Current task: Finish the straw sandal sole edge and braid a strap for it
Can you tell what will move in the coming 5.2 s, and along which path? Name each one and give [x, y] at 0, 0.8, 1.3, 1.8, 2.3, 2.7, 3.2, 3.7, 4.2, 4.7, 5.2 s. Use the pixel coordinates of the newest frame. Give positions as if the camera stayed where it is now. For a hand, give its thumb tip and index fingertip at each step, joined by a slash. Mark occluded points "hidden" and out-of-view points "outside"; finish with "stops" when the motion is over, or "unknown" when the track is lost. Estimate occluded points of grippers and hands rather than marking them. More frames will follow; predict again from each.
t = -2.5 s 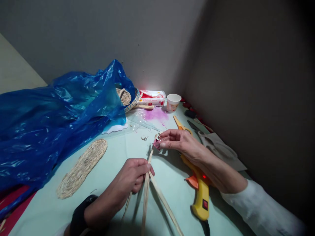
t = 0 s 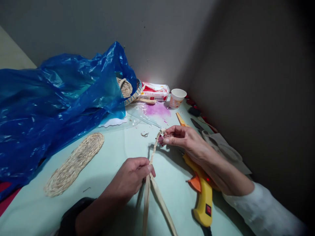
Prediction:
pale straw braid with loose strands: [150, 168] [150, 171] [148, 167] [147, 165] [150, 168] [150, 165] [145, 159] [145, 162] [144, 168] [147, 167] [148, 166]
pink binder clip: [161, 138] [157, 142] [144, 136] [146, 138] [147, 139] [146, 137] [145, 133] [148, 135] stops
left hand: [155, 166]/[153, 177] [155, 168]/[152, 179] [150, 161]/[150, 172] [150, 160]/[150, 171] [151, 164]/[151, 175] [151, 162]/[151, 172] [148, 154]/[149, 162] [150, 158]/[150, 167] [154, 169]/[150, 166] [152, 165]/[151, 172] [155, 167]/[151, 169]
right hand: [162, 141]/[163, 139] [160, 143]/[160, 142] [145, 133]/[142, 131] [146, 139]/[143, 138] [149, 139]/[144, 134] [150, 135]/[144, 131] [149, 131]/[145, 127] [160, 132]/[152, 124] [152, 168]/[152, 170] [160, 168]/[157, 174] [155, 167]/[155, 175]

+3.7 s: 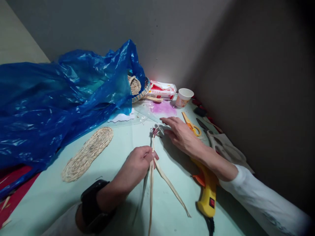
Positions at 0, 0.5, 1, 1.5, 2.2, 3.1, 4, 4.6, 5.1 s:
left hand: [158, 153]/[158, 161] [163, 162]/[159, 160] [160, 160]/[158, 165] [163, 161]/[159, 163] [156, 157]/[156, 163] [160, 160]/[155, 168] [158, 162]/[154, 170] [155, 187]/[161, 186] [157, 158]/[156, 165]
right hand: [167, 129]/[159, 122] [159, 162]/[159, 164] [167, 162]/[163, 168] [163, 161]/[163, 168] [168, 170]/[162, 164] [177, 179]/[163, 162] [158, 154]/[156, 162] [158, 159]/[156, 166] [158, 159]/[155, 161]

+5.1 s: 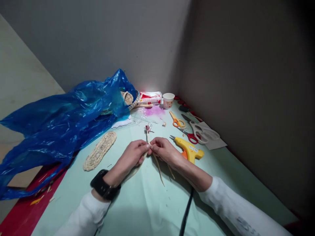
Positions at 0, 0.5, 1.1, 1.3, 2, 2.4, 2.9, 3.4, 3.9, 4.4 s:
pale straw braid with loose strands: [149, 146] [149, 149] [147, 150] [147, 149] [148, 148] [147, 148] [149, 147] [148, 150] stops
left hand: [148, 143]/[149, 150] [151, 148]/[146, 153] [150, 150]/[146, 153] [150, 151]/[147, 152] [147, 151]/[146, 162] [155, 168]/[157, 171] [153, 148]/[149, 154] [150, 151]/[145, 155] [150, 152]/[145, 156] [148, 155]/[148, 158]
right hand: [151, 146]/[149, 148] [155, 150]/[155, 156] [145, 165]/[144, 166] [150, 142]/[149, 147] [152, 149]/[157, 157] [148, 150]/[146, 158] [150, 149]/[148, 159] [158, 158]/[154, 160] [151, 169]/[146, 170] [150, 152]/[147, 146]

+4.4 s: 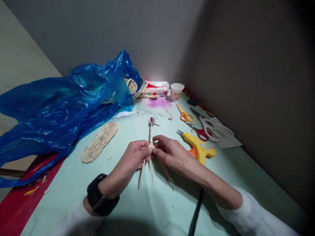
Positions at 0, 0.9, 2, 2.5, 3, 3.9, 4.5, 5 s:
left hand: [153, 151]/[153, 154] [153, 149]/[150, 161] [159, 146]/[156, 149] [154, 147]/[150, 155] [155, 150]/[152, 156] [153, 150]/[151, 158] [155, 153]/[152, 161] [155, 153]/[152, 162]
right hand: [156, 147]/[151, 140] [154, 145]/[160, 156] [155, 147]/[155, 156] [164, 157]/[162, 158] [155, 169]/[149, 170] [161, 125]/[157, 115] [159, 125]/[156, 124] [166, 124]/[162, 120]

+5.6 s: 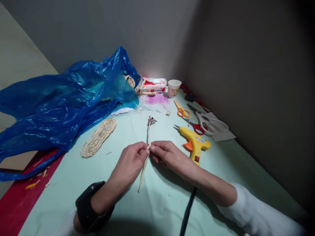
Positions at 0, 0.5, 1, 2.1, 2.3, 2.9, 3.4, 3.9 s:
pale straw braid with loose strands: [149, 146] [151, 145] [152, 146] [150, 152] [150, 153] [149, 151] stops
left hand: [151, 149]/[150, 157] [152, 161]/[152, 166] [153, 146]/[152, 152] [153, 154]/[149, 159] [153, 158]/[148, 163] [157, 156]/[152, 159] [154, 157]/[150, 161] [146, 155]/[144, 165]
right hand: [151, 147]/[156, 159] [152, 149]/[156, 161] [151, 149]/[153, 161] [156, 165]/[154, 171] [156, 168]/[153, 173] [148, 157]/[149, 158] [157, 153]/[155, 158] [151, 151]/[153, 158]

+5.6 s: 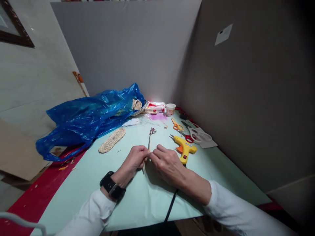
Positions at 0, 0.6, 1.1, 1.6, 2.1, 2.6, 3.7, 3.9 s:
left hand: [154, 151]/[153, 149] [153, 150]/[153, 152] [151, 154]/[149, 159] [151, 158]/[149, 165] [150, 149]/[151, 155] [155, 151]/[155, 152] [152, 153]/[146, 157] [151, 152]/[148, 157]
right hand: [154, 158]/[152, 162] [154, 145]/[152, 145] [151, 151]/[153, 157] [153, 150]/[153, 154] [151, 149]/[153, 155] [152, 151]/[154, 158] [154, 160]/[150, 164] [159, 151]/[153, 148]

